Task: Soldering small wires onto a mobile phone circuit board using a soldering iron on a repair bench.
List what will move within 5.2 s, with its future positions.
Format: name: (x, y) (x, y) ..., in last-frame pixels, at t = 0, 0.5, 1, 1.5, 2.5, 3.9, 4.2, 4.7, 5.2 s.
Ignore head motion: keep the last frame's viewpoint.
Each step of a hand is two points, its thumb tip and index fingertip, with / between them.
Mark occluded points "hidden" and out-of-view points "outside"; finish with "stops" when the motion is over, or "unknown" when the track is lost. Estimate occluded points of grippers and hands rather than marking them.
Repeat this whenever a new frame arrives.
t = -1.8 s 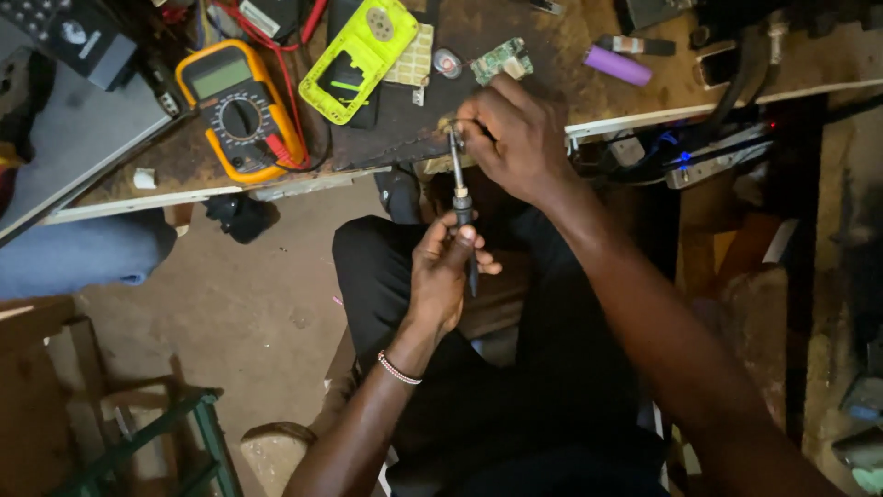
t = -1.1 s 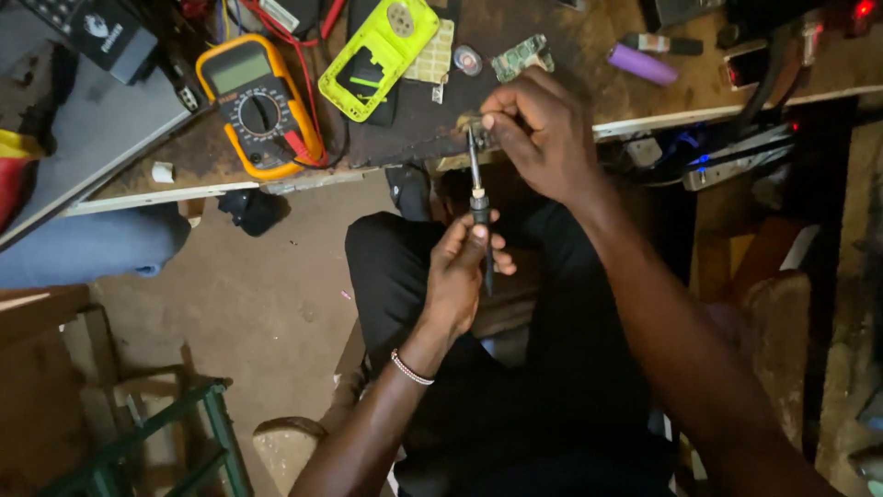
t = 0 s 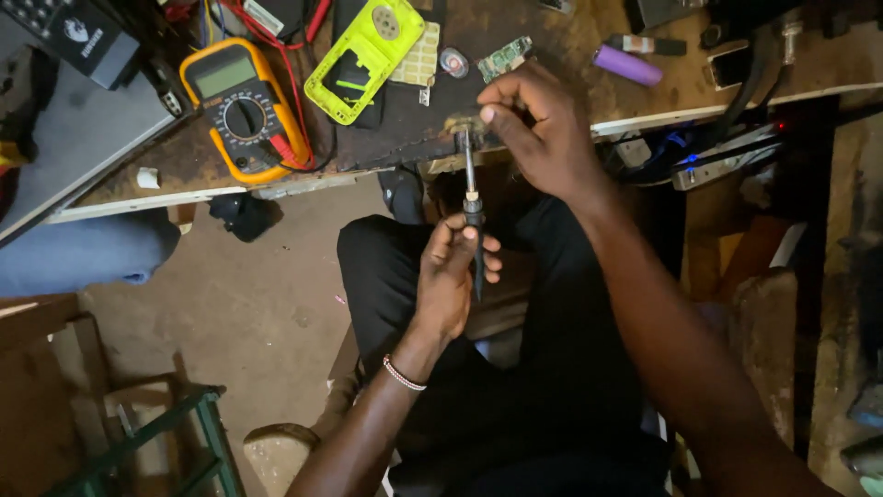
left hand: (473, 229)/(475, 223) (477, 228)/(464, 223) (467, 223)/(475, 227) (467, 224)/(479, 225) (487, 234)/(457, 234) (455, 225)/(483, 227) stops
right hand: (487, 105)/(485, 105) (497, 96)/(493, 91) (475, 123)/(474, 123) (478, 123)/(477, 124) (485, 106)/(486, 107) (487, 122)/(481, 123) (481, 119)/(482, 121) (480, 120)/(480, 122) (483, 113)/(474, 108)

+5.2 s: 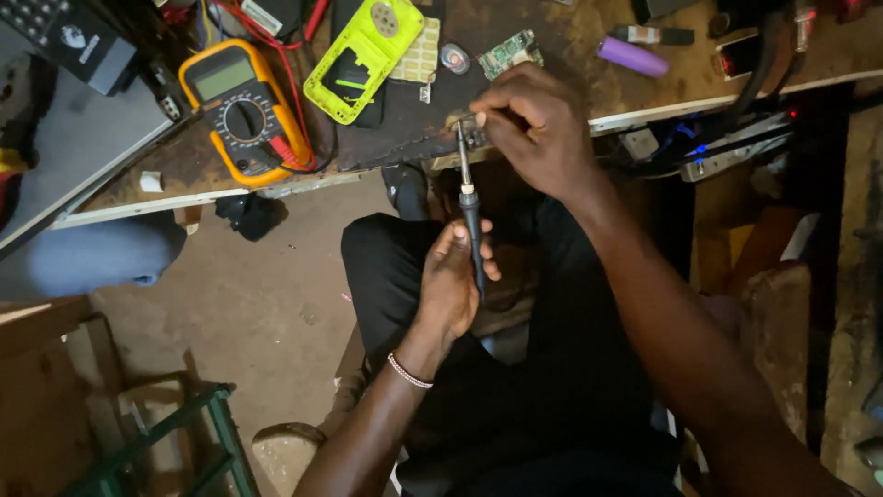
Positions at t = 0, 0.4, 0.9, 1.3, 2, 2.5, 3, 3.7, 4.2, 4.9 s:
right hand: (483, 112)/(473, 107) (484, 119)/(474, 116) (487, 123)/(476, 115) (489, 118)/(476, 110) (471, 123)/(469, 118) (475, 119)/(473, 118) (477, 119)/(477, 120) (476, 118)/(473, 115) (480, 115)/(479, 119) (871, 174)/outside

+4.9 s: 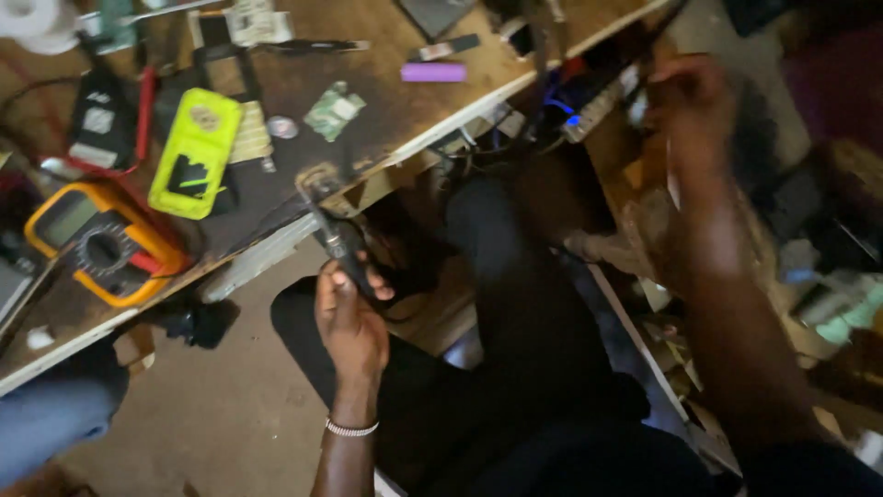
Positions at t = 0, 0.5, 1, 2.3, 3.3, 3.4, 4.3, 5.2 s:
soldering iron with black handle: (335, 246) (359, 249) (330, 258) (474, 168) (410, 118) (404, 110) (422, 112) (429, 123)
left hand: (340, 276)/(353, 259) (358, 274)/(370, 260) (358, 278)/(339, 266) (575, 210)/(554, 175) (424, 196)/(427, 185) (404, 197)/(407, 186) (341, 203)/(340, 186) (326, 201)/(314, 180)
right hand: (663, 91)/(664, 79) (763, 104)/(764, 101) (685, 231)/(666, 232) (524, 219)/(519, 174) (409, 129)/(414, 109) (415, 127)/(420, 106) (436, 125)/(430, 102) (443, 143)/(430, 111)

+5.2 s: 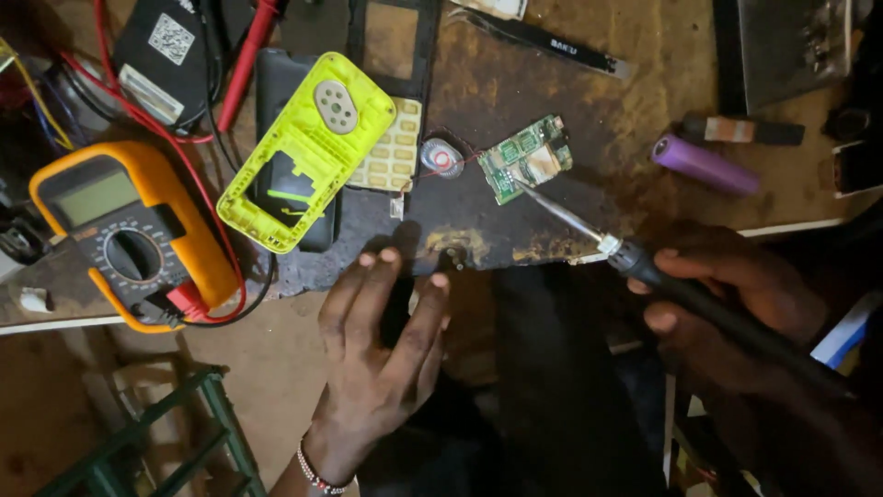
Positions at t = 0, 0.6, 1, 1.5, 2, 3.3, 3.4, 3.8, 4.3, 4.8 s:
soldering iron with black handle: (646, 269) (646, 275) (644, 281) (620, 253) (600, 228) (632, 302) (628, 298) (618, 300) stops
small green phone circuit board: (526, 159) (526, 159) (533, 162) (522, 174) (530, 179) (506, 181) stops
small white component with thin red wires: (397, 207) (397, 207) (433, 243) (463, 283) (470, 286) (445, 292) (443, 293) (439, 290) (422, 300) (410, 296)
small oval silver phone speaker: (441, 157) (441, 157) (441, 157) (450, 164) (458, 168) (452, 187) stops
left hand: (442, 317)/(440, 280) (454, 283)/(451, 242) (464, 294)/(450, 249) (475, 338)/(468, 293) (460, 309)/(466, 295) (435, 308)/(444, 303) (432, 310)/(443, 303) (432, 308)/(441, 302) (415, 313)/(423, 311) (405, 312)/(411, 303)
right hand: (651, 309)/(663, 258) (661, 320)/(664, 261) (659, 317)/(668, 262) (630, 332)/(605, 263) (597, 289)/(588, 231) (656, 340)/(669, 295) (648, 332)/(660, 290) (635, 338)/(648, 295) (630, 329)/(630, 294) (636, 332)/(636, 301)

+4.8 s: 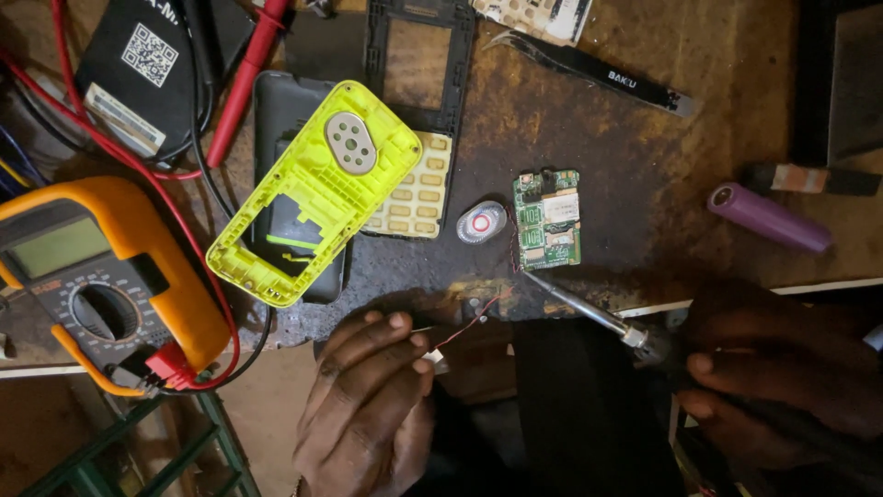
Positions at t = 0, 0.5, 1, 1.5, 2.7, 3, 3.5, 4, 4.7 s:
soldering iron with black handle: (666, 355) (669, 353) (669, 355) (670, 352) (714, 348) (723, 348) (713, 338) (694, 329) (685, 334)
small green phone circuit board: (548, 218) (548, 218) (548, 218) (548, 218) (548, 218) (536, 232) (552, 195) (550, 191) (554, 187)
small white component with thin red wires: (433, 356) (404, 344) (395, 313) (394, 313) hidden hidden hidden hidden hidden
left hand: (429, 380)/(435, 368) (408, 375)/(399, 358) (394, 349)/(391, 325) (405, 354)/(398, 330) (473, 235)/(475, 224) (502, 255)/(499, 245) (506, 258)/(521, 220) (498, 269)/(526, 228) (494, 270)/(524, 223)
right hand: (690, 394)/(698, 364) (696, 393)/(708, 361) (687, 376)/(702, 361) (692, 399)/(706, 359) unknown

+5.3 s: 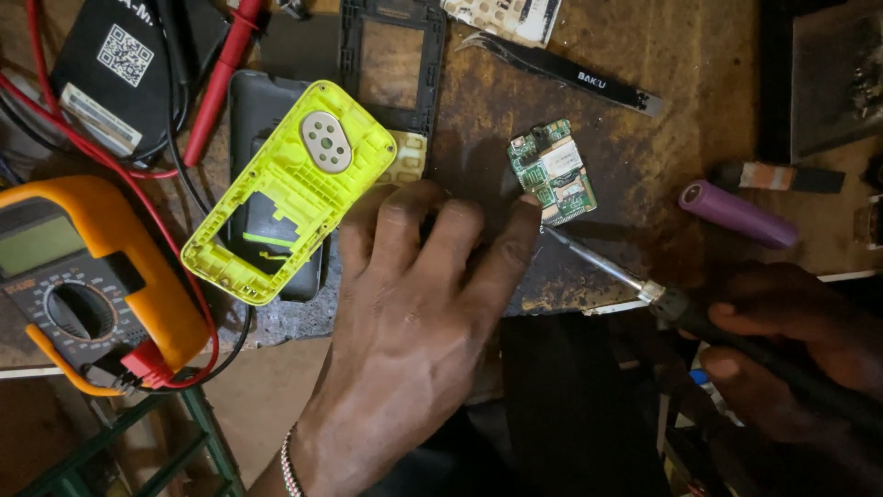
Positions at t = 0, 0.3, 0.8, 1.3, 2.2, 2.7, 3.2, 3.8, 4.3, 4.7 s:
soldering iron with black handle: (684, 312) (679, 321) (684, 315) (680, 318) (697, 315) (720, 308) (839, 343) (710, 313) (714, 297) (711, 296)
left hand: (490, 258)/(526, 201) (493, 255)/(530, 199) (493, 258)/(528, 198) (493, 257)/(528, 199) (498, 254)/(529, 195) (500, 257)/(528, 195) (491, 257)/(520, 194) (508, 281)/(509, 243) (308, 395)/(314, 370) (371, 367)/(369, 330)
right hand: (708, 349)/(722, 309) (711, 361)/(717, 314) (716, 357)/(726, 311) (713, 360)/(721, 317) (736, 349)/(746, 313) (753, 339)/(750, 345) (852, 380)/(825, 386) (752, 348)/(755, 309) (761, 334)/(752, 292) (765, 338)/(762, 289)

